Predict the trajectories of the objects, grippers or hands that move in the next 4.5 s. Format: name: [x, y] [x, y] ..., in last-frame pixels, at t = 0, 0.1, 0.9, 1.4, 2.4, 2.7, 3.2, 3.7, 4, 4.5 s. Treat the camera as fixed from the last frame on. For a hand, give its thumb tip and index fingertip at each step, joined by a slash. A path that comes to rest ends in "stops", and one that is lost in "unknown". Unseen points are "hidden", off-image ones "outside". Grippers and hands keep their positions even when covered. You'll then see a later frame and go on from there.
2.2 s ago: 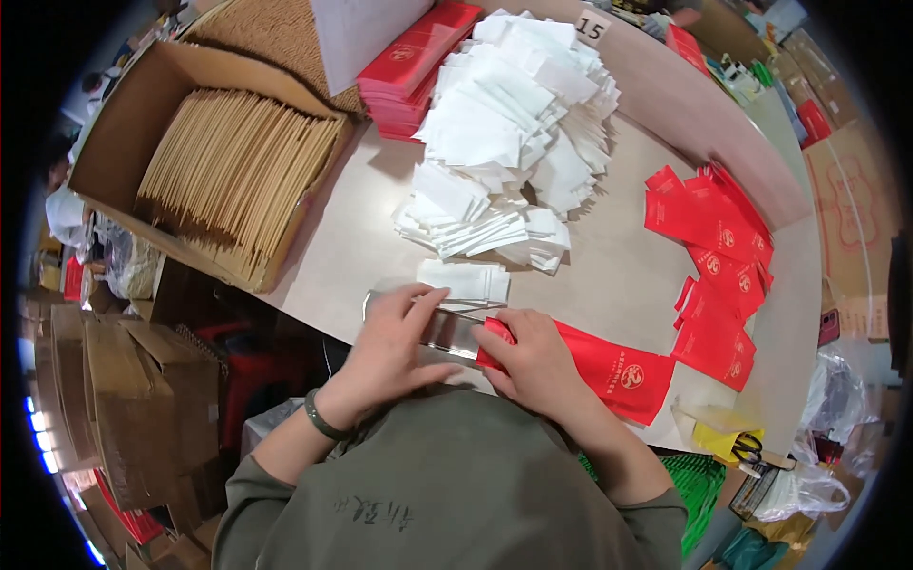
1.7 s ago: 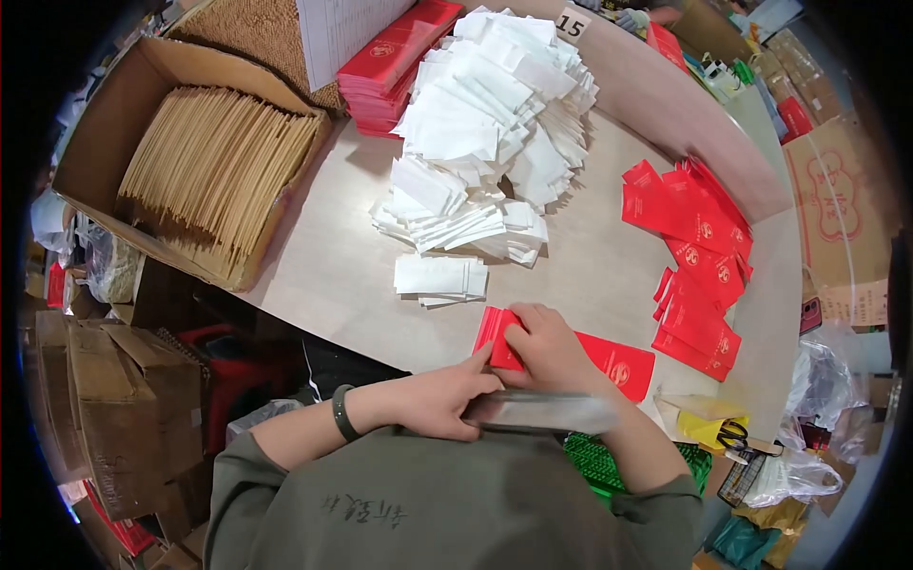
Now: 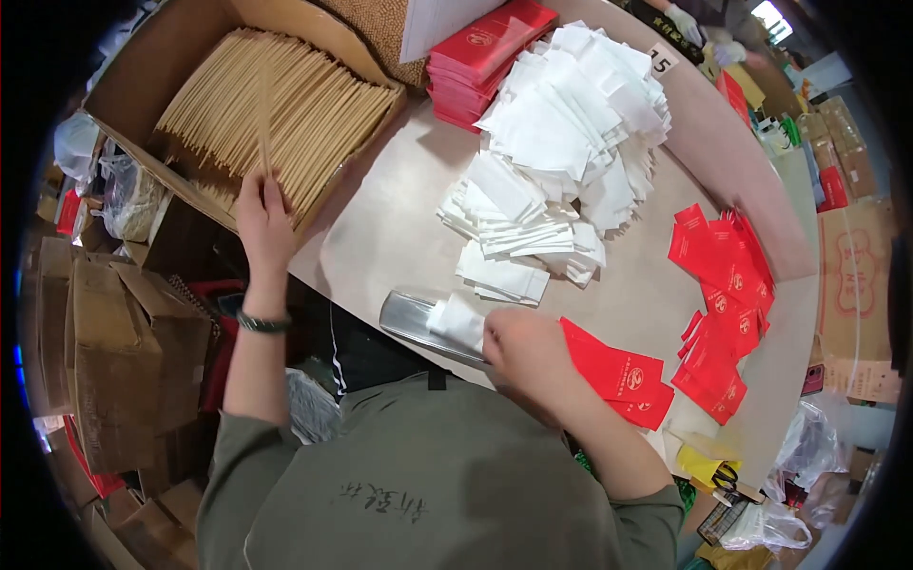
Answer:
metal chute guide: [431, 325] [431, 325] [431, 325] [431, 325] [431, 325] [431, 325] [481, 313] [480, 310] [464, 344] [441, 323]
red paper sleeve: [599, 370] [599, 370] [592, 380] [449, 441] [597, 378] [597, 378] [684, 359] [703, 353] stops
red paper sleeve: hidden hidden hidden hidden hidden hidden [580, 369] [616, 384] [611, 378] [598, 370]
pair of bamboo chopsticks: [265, 121] [266, 139] [287, 265] [338, 289] [462, 340] [479, 326] hidden hidden hidden hidden
folded white napkin: [456, 322] [460, 331] [480, 336] [480, 336] [480, 336] hidden hidden hidden hidden hidden
left hand: [287, 187]/[289, 187] [313, 222]/[319, 218] [294, 307]/[304, 305] [303, 188]/[288, 186] [426, 327]/[419, 321] [443, 319]/[440, 299] [450, 340]/[439, 312] [456, 338]/[452, 303] [448, 360]/[466, 315] [314, 156]/[318, 153]
right hand: [498, 327]/[502, 327] [489, 349]/[496, 351] [502, 369]/[502, 359] [610, 566]/[646, 549] [509, 380]/[527, 360] [511, 372]/[525, 347] [588, 351]/[603, 326] [536, 357]/[554, 357] [533, 347]/[545, 353] [534, 279]/[534, 266]

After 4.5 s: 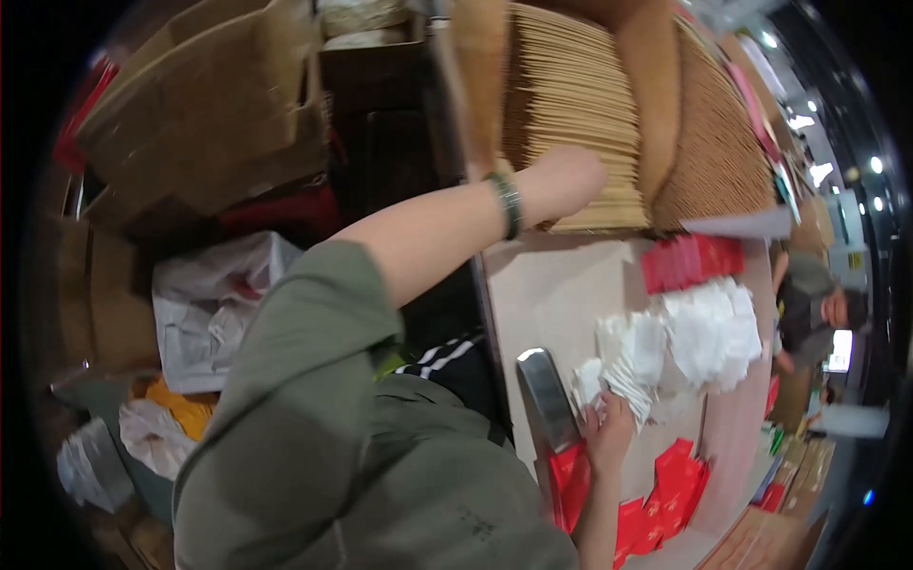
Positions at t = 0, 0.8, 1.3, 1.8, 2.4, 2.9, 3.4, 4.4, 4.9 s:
metal chute guide: [546, 399] [546, 399] [546, 399] [546, 399] [544, 414] [564, 393] [529, 420] [547, 408] [547, 408]
red paper sleeve: [571, 482] [571, 482] [571, 482] [569, 493] [591, 503] [623, 530] stops
red paper sleeve: hidden hidden hidden hidden [565, 492] [587, 506] [580, 487] [573, 467] [573, 467]
pair of bamboo chopsticks: hidden [634, 170] [560, 343] [553, 430] hidden hidden hidden hidden hidden
left hand: [581, 193]/[579, 191] [578, 174]/[589, 163] [529, 324]/[524, 325] [549, 429]/[559, 420] [516, 405]/[546, 387] [526, 406]/[541, 383] [511, 417]/[541, 404] [314, 342]/[304, 312] [300, 395]/[294, 370]
right hand: [596, 406]/[605, 399] [600, 404]/[605, 398] [549, 435]/[553, 435] [539, 450]/[563, 445] [576, 468]/[581, 477] [566, 444]/[571, 451] [544, 441]/[546, 448] [382, 344]/[389, 337] [521, 347]/[529, 343]

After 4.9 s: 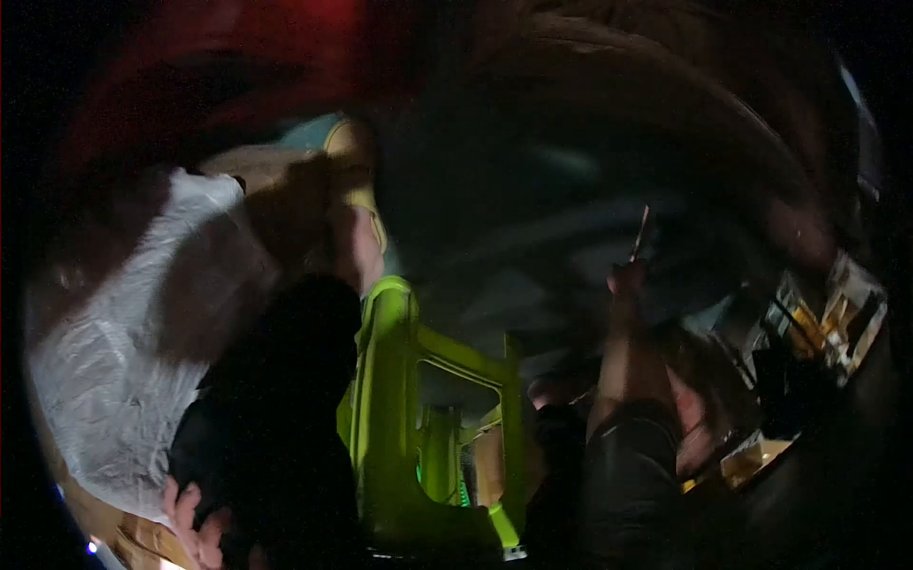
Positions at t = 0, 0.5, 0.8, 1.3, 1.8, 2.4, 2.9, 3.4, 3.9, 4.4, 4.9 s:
single bamboo chopstick: [639, 239] [567, 353] outside hidden hidden hidden hidden hidden hidden hidden hidden
pair of bamboo chopsticks: hidden hidden hidden hidden hidden hidden hidden hidden [753, 534] outside [658, 566]
left hand: [279, 551]/[251, 522] [267, 550]/[232, 511] outside/[361, 535] [425, 505]/[422, 466] [397, 534]/[412, 515] [481, 476]/[504, 438] unknown
right hand: [603, 275]/[614, 272] [509, 279]/[510, 276] outside unknown

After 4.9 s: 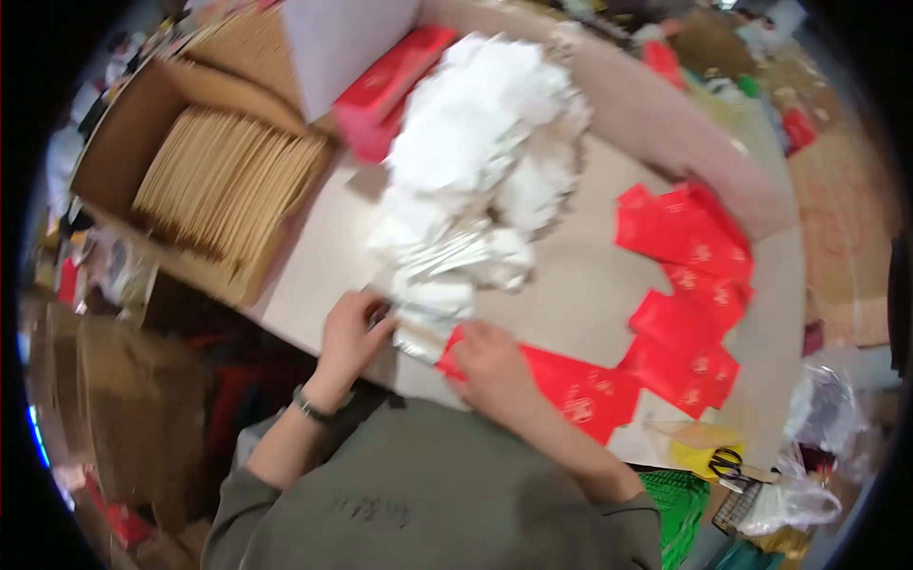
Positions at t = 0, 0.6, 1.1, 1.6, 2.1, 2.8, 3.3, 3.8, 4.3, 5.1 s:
metal chute guide: [418, 335] [435, 339] [430, 327] [400, 356] [382, 349] [382, 349] [382, 349] [393, 350] [434, 301] [409, 320]
red paper sleeve: [545, 376] [624, 367] [651, 336] [651, 336] [651, 336] [651, 336] [651, 336] hidden hidden hidden
red paper sleeve: hidden [519, 379] [546, 381] [529, 373] [498, 377] [526, 374] [515, 376] [566, 347] [688, 329] [688, 329]
red paper sleeve: hidden hidden hidden hidden hidden hidden hidden [577, 388] [554, 372] [535, 358]
pair of bamboo chopsticks: hidden hidden hidden hidden hidden [376, 344] [397, 335] hidden hidden hidden
folded white napkin: hidden hidden hidden hidden [410, 293] [394, 357] hidden hidden hidden hidden
left hand: [386, 324]/[380, 310] [393, 356]/[383, 332] [399, 383]/[399, 357] [391, 380]/[404, 333] [236, 239]/[231, 240] [309, 342]/[308, 342] [378, 338]/[377, 331] [362, 357]/[363, 330] [401, 363]/[397, 344] [395, 351]/[409, 314]
right hand: [448, 379]/[456, 357] [524, 353]/[531, 354] [460, 373]/[484, 372] [434, 362]/[446, 363] [416, 290]/[429, 287] [442, 393]/[452, 370] [432, 385]/[437, 352] [445, 358]/[465, 351] [440, 350]/[456, 336] [420, 338]/[428, 331]

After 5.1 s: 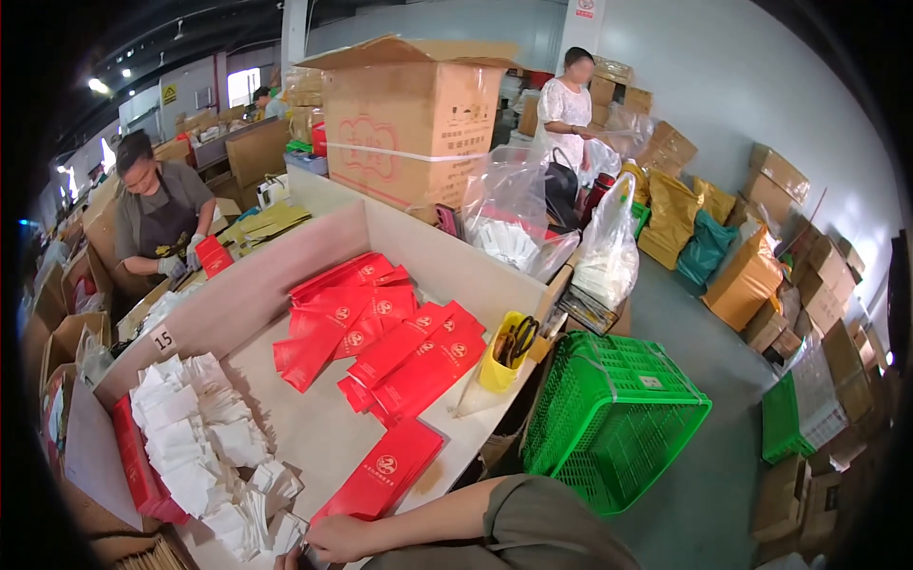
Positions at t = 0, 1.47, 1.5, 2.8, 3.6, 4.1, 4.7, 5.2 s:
metal chute guide: [302, 553] hidden hidden outside stops
short printed shipping label: hidden [663, 297] [664, 299] [246, 495] [253, 494] stops
long printed label strip: hidden hidden hidden [320, 564] [324, 562] [292, 538] stops
left hand: outside/[299, 551] [292, 531]/[286, 519] [292, 532]/[286, 521] [278, 542]/[265, 525] [293, 546]/[276, 518] [292, 549]/[275, 518] [293, 548]/[279, 518] [254, 513]/[254, 492]
right hand: [322, 553]/[321, 545] [693, 282]/[684, 291] [688, 284]/[683, 289] [308, 526]/[268, 489] [286, 492]/[263, 490] [267, 491]/[255, 481] [267, 485]/[240, 480] [265, 492]/[247, 488]

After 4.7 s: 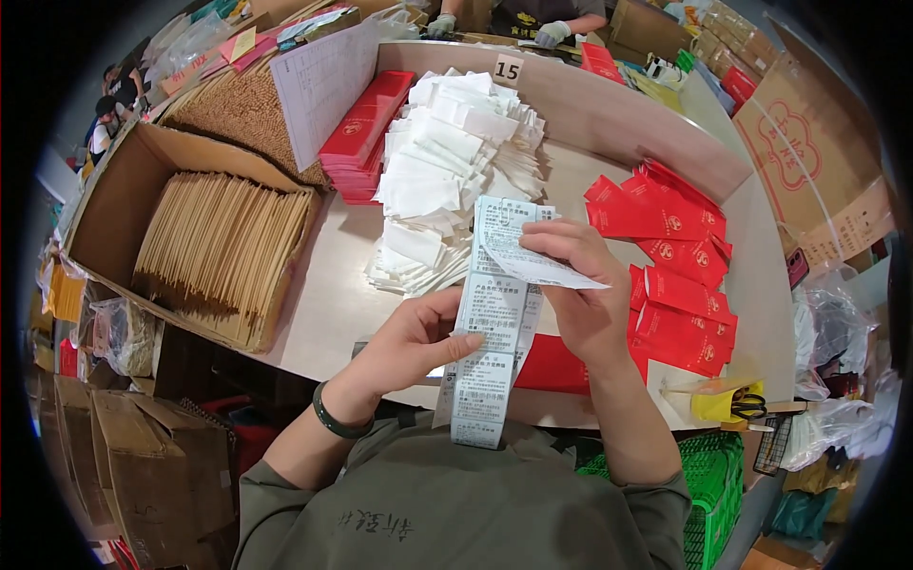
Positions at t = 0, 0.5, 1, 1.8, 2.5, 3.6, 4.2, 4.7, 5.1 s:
short printed shipping label: [531, 259] [530, 267] [566, 359] [620, 374] [623, 376] [606, 362] [561, 283] [556, 290] [554, 296]
long printed label strip: [492, 335] [494, 327] [479, 256] [527, 305] [525, 297] [521, 304] [447, 288] [424, 279] [417, 284]
left hand: [481, 343]/[499, 304] [488, 278]/[505, 261] [463, 229]/[479, 217] [528, 272]/[537, 257] [516, 268]/[531, 244] [518, 292]/[522, 246] [427, 270]/[420, 204] [390, 253]/[386, 200] [376, 259]/[374, 210]
right hand: [541, 274]/[528, 244] [535, 279]/[526, 257] [567, 375]/[566, 357] [613, 375]/[628, 373] [610, 386]/[621, 378] [600, 373]/[604, 357] [571, 294]/[562, 279] [575, 306]/[558, 288] [571, 303]/[558, 285]

